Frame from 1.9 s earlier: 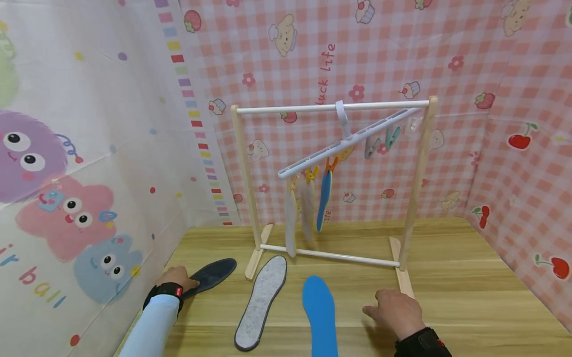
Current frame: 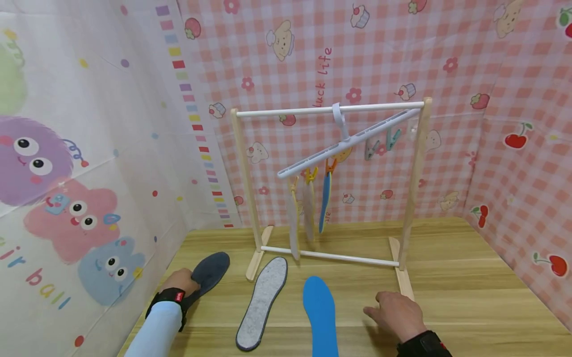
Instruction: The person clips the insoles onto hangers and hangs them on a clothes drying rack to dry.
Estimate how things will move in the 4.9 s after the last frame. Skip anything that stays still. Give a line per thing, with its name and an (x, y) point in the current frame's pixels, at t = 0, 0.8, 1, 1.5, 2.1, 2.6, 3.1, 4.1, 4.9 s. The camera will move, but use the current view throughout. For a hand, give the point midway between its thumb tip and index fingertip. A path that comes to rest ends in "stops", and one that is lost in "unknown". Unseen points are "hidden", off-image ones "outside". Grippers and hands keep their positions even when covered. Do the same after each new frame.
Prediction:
dark-backed grey insole: (200, 282) (190, 275) (196, 272) (218, 261) (237, 255) (250, 252) (261, 252) (270, 254) (279, 252)
left hand: (198, 279) (192, 270) (198, 267) (218, 262) (235, 261) (247, 258) (258, 259) (268, 258) (278, 254)
right hand: (365, 301) (365, 301) (364, 302) (364, 301) (364, 299) (363, 298) (363, 296) (366, 284) (365, 270)

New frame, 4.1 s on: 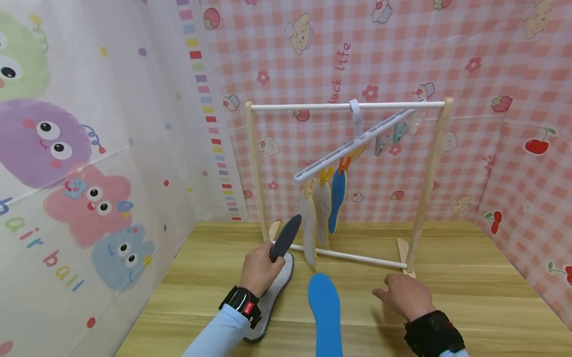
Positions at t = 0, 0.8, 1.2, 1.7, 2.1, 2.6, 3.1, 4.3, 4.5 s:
dark-backed grey insole: (279, 249) (287, 248) (292, 245) (301, 241) (310, 236) (320, 230) (328, 223) (334, 223) (335, 220)
left hand: (276, 254) (286, 250) (292, 247) (299, 245) (306, 242) (316, 234) (323, 232) (333, 226) (333, 222)
right hand: (374, 284) (374, 270) (376, 253) (371, 237) (373, 214) (376, 182) (373, 161) (368, 153) (362, 157)

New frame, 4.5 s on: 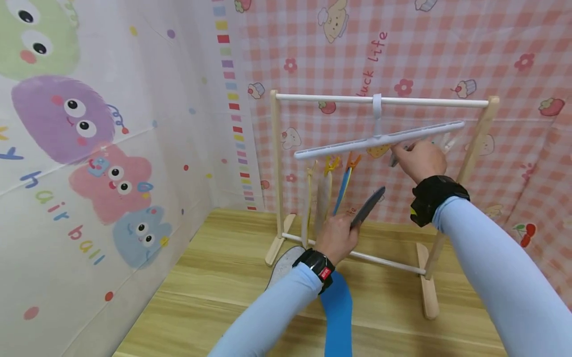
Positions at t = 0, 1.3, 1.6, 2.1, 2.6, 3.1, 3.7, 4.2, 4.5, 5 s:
dark-backed grey insole: (357, 220) (360, 206) (361, 203) (366, 206) (366, 206) (387, 196) stops
pale blue clip hanger: (378, 141) (362, 142) (361, 142) (359, 142) (359, 141) (366, 137) stops
left hand: (353, 221) (348, 213) (349, 211) (352, 216) (350, 223) (342, 236) (329, 242) (317, 238) (307, 235) (300, 235)
right hand: (390, 156) (376, 162) (374, 161) (373, 164) (371, 167) (374, 181) (377, 197) (375, 221) (376, 234) (376, 253)

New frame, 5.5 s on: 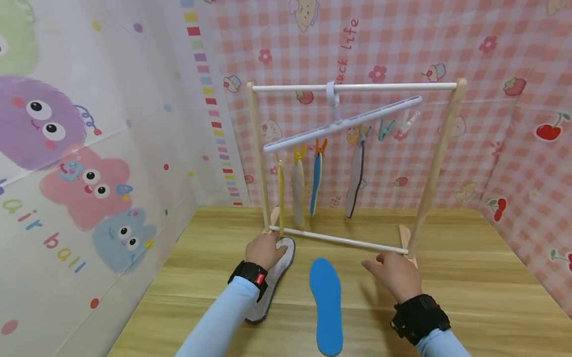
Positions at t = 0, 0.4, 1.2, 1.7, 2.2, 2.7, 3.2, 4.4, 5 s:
grey felt insole with dark edge: (273, 278) (272, 279) (275, 279) (277, 279) (275, 279) (277, 278) (279, 276) (284, 252) (282, 231)
left hand: (283, 240) (277, 256) (275, 263) (276, 262) (276, 263) (277, 262) (278, 259) (287, 236) (283, 220)
right hand: (365, 258) (364, 270) (363, 278) (362, 280) (363, 281) (362, 280) (364, 277) (367, 271) (369, 271)

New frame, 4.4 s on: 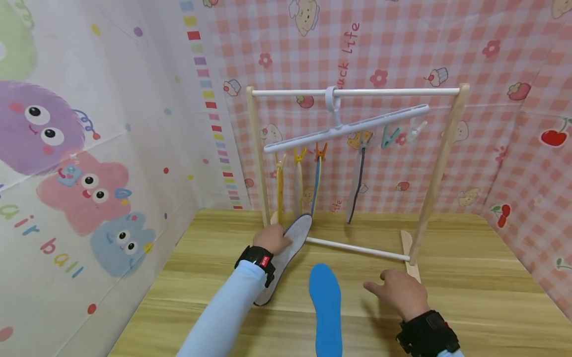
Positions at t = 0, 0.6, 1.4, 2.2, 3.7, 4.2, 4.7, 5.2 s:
grey felt insole with dark edge: (283, 257) (281, 236) (281, 222) (294, 225) (321, 218) (335, 214) (355, 207) (364, 197)
left hand: (287, 240) (283, 224) (281, 214) (294, 216) (320, 207) (335, 206) (351, 203) (359, 199)
right hand: (367, 277) (369, 277) (371, 275) (375, 266) (384, 196) (386, 167) (384, 151) (384, 147)

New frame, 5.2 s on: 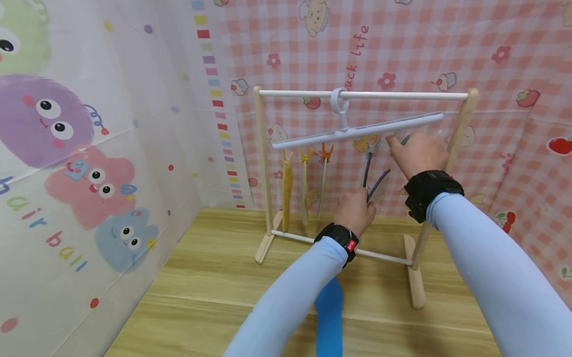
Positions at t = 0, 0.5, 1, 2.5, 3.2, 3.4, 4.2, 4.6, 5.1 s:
grey felt insole with dark edge: (369, 199) (374, 194) (377, 188) (374, 202) (361, 199) (368, 199) stops
left hand: (364, 201) (367, 198) (369, 193) (369, 210) (356, 221) (350, 223) (330, 240) (323, 253) (316, 266)
right hand: (391, 150) (390, 149) (386, 149) (374, 173) (369, 192) (368, 203) (364, 238) (362, 258) (364, 279)

